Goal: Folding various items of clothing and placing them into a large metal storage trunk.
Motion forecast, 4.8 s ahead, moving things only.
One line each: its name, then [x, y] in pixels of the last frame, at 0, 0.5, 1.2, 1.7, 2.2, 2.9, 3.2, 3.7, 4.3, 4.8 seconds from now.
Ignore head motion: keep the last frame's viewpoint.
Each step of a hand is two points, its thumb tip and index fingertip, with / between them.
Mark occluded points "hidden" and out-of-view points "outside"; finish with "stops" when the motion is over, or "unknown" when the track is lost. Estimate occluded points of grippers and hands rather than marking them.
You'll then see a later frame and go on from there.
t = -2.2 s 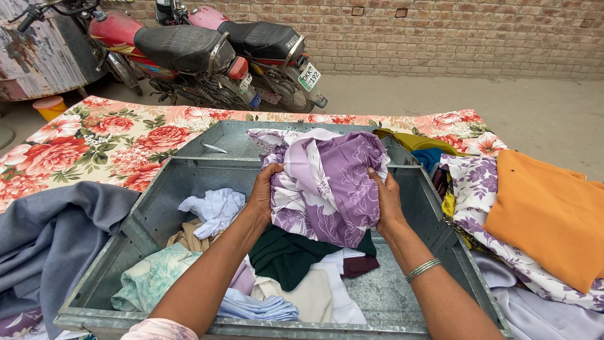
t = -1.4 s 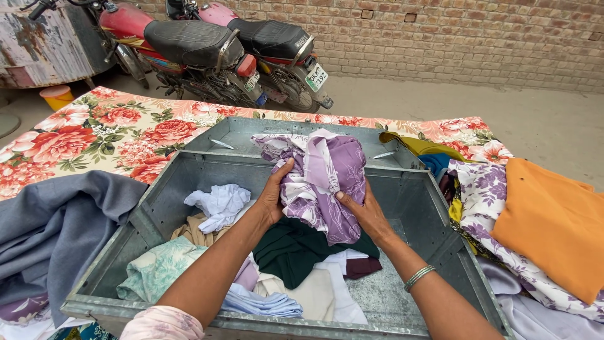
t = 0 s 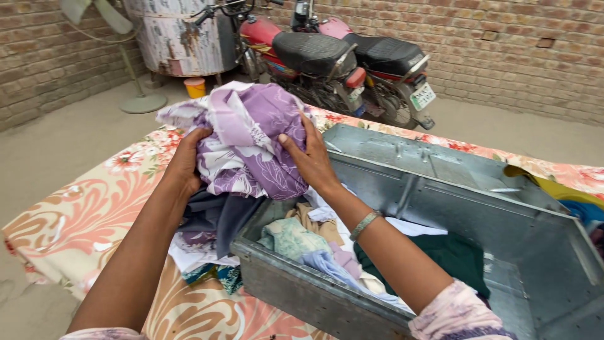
purple and white floral garment: [243, 138] [207, 176] [213, 182] [211, 183] [209, 185] [191, 186] stops
mint green patterned shirt: [291, 240] [291, 240] [291, 240] [291, 240] [291, 240] [291, 240] [291, 240] [303, 237] [302, 237] [336, 205]
left hand: [210, 128]/[221, 132] [172, 162]/[152, 134] [219, 185]/[209, 161] [227, 190]/[214, 165] [224, 183]/[211, 161] [277, 175]/[277, 162] [302, 219]/[306, 207] [295, 242]/[285, 225] [287, 238]/[278, 235] [322, 175]/[315, 184]
right hand: [280, 137]/[300, 110] [221, 184]/[220, 164] [219, 218]/[230, 168] [236, 229]/[234, 170] [236, 214]/[233, 169] [281, 215]/[283, 195] [304, 233]/[307, 217] [316, 250]/[310, 236] [316, 251]/[312, 241] [336, 199]/[350, 175]

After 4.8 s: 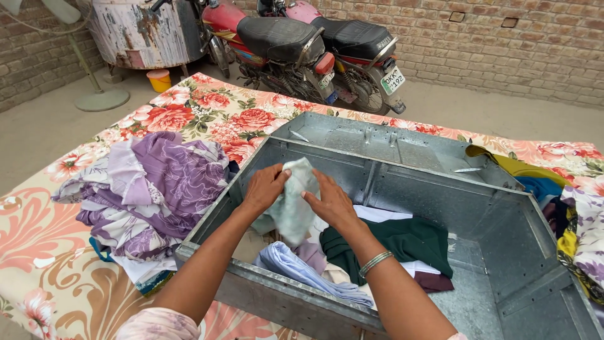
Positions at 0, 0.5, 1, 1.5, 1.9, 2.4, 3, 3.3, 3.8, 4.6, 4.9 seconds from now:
mint green patterned shirt: [293, 203] [364, 199] [363, 198] [356, 204] [349, 210] [360, 207] [362, 203] [346, 195] [344, 205] [360, 210] [367, 204]
left hand: [288, 171]/[283, 180] [355, 144]/[364, 155] [362, 181]/[354, 147] [343, 150]/[353, 158] [345, 162]/[349, 153] [376, 186]/[368, 162] [355, 175]/[358, 170] [312, 136]/[321, 134] [347, 154]/[339, 156] [354, 186]/[358, 176] [328, 156]/[324, 153]
right hand: [303, 195]/[316, 169] [379, 179]/[374, 171] [424, 171]/[396, 170] [420, 166]/[413, 154] [364, 192]/[372, 173] [401, 180]/[383, 180] [413, 176]/[394, 174] [397, 175]/[381, 181] [375, 182]/[381, 173] [399, 171]/[394, 189] [433, 165]/[422, 183]

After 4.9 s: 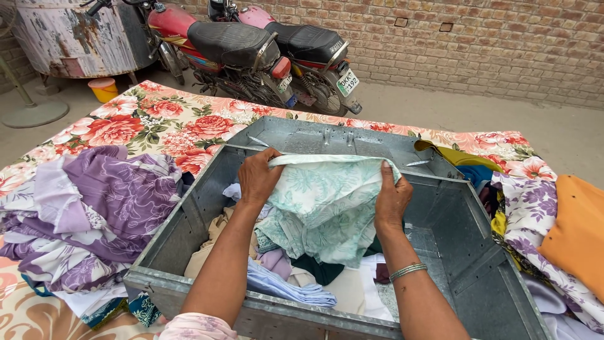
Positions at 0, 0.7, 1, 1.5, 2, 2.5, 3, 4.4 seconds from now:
mint green patterned shirt: [326, 206] [343, 213] [317, 229] [334, 215] [334, 216] [334, 216] [334, 215] [306, 205]
left hand: [285, 161]/[280, 157] [286, 167]/[293, 167] [306, 189]/[311, 195] [295, 182]/[295, 184] [281, 160]/[282, 161] [278, 159]/[281, 159] [272, 154]/[274, 153] [231, 144]/[238, 151]
right hand: [385, 163]/[377, 180] [409, 175]/[416, 169] [320, 198]/[325, 176] [400, 165]/[389, 182] [417, 175]/[404, 190] [413, 176]/[401, 191] [409, 173]/[399, 191] [344, 187]/[347, 190]

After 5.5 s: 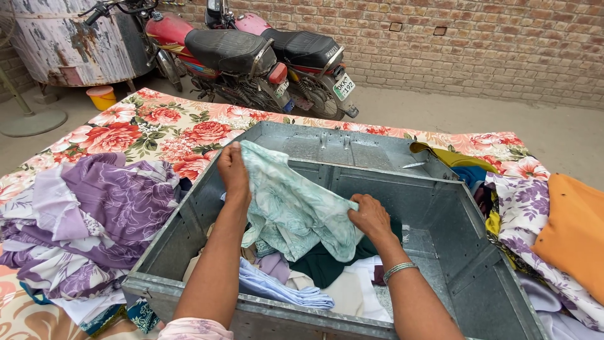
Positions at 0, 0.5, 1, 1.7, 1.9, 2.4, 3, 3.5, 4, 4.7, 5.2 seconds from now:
mint green patterned shirt: [294, 203] [299, 216] [297, 223] [288, 204] [284, 204] [299, 212] [296, 223] [302, 236] [302, 222] [297, 222] [292, 218]
left hand: [235, 142]/[243, 155] [300, 162]/[297, 152] [328, 198]/[331, 191] [220, 137]/[232, 136] [202, 141]/[214, 143] [229, 144]/[236, 147] [285, 152]/[291, 158] [313, 178]/[311, 165] [269, 150]/[273, 160] [281, 153]/[281, 159] [262, 150]/[259, 154]
right hand: [351, 213]/[350, 207] [340, 182]/[336, 177] [326, 188]/[324, 180] [334, 191]/[339, 188] [349, 190]/[352, 184] [399, 181]/[408, 164] [316, 207]/[318, 204] [321, 193]/[320, 200] [324, 192]/[325, 199] [327, 194]/[326, 196] [338, 200]/[340, 193]

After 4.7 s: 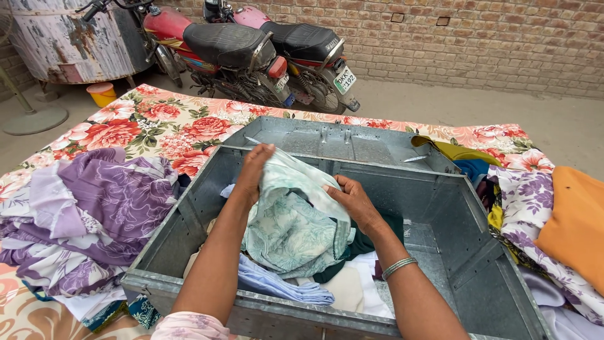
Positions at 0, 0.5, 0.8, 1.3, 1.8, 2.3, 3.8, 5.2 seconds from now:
mint green patterned shirt: [294, 217] [289, 214] [290, 209] [291, 213] [297, 226] stops
left hand: [276, 148]/[277, 154] [257, 146]/[255, 150] [243, 145]/[242, 147] [239, 149]/[240, 150] [276, 156]/[275, 156] [304, 176]/[311, 181] [299, 182]/[304, 175] [313, 182]/[320, 176]
right hand: [323, 189]/[323, 191] [336, 195]/[337, 188] [351, 183]/[351, 182] [370, 175]/[373, 166] [343, 185]/[348, 163] [326, 201]/[309, 174] [340, 181]/[342, 173] [308, 202]/[320, 177]

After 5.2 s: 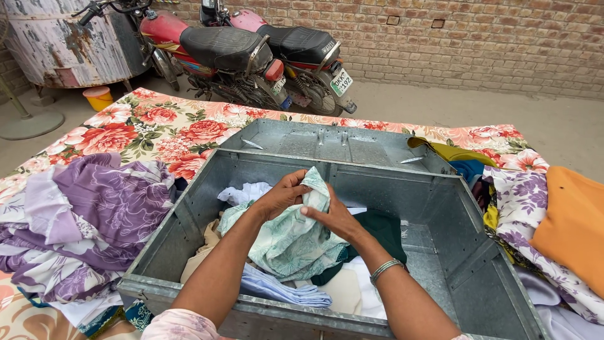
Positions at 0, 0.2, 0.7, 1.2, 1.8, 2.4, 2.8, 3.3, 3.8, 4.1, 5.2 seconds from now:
mint green patterned shirt: [294, 231] [296, 231] [314, 218] [313, 223] [310, 213] [334, 201] [337, 205] [320, 208] [304, 213] [308, 194] [319, 204]
left hand: [312, 185]/[319, 179] [312, 189]/[315, 173] [284, 234]/[275, 195] [280, 191]/[279, 192] [292, 163]/[293, 164] [320, 211]/[320, 198] [322, 201]/[319, 195] [312, 181]/[320, 192] [302, 170]/[312, 180] [268, 154]/[271, 174] [326, 229]/[307, 223]
right hand: [307, 206]/[319, 180] [318, 202]/[316, 191] [385, 172]/[390, 162] [372, 168]/[376, 168] [324, 188]/[321, 190] [365, 163]/[346, 165] [371, 165]/[354, 166] [366, 169]/[361, 174] [327, 187]/[323, 191] [374, 170]/[362, 171] [362, 173]/[367, 155]

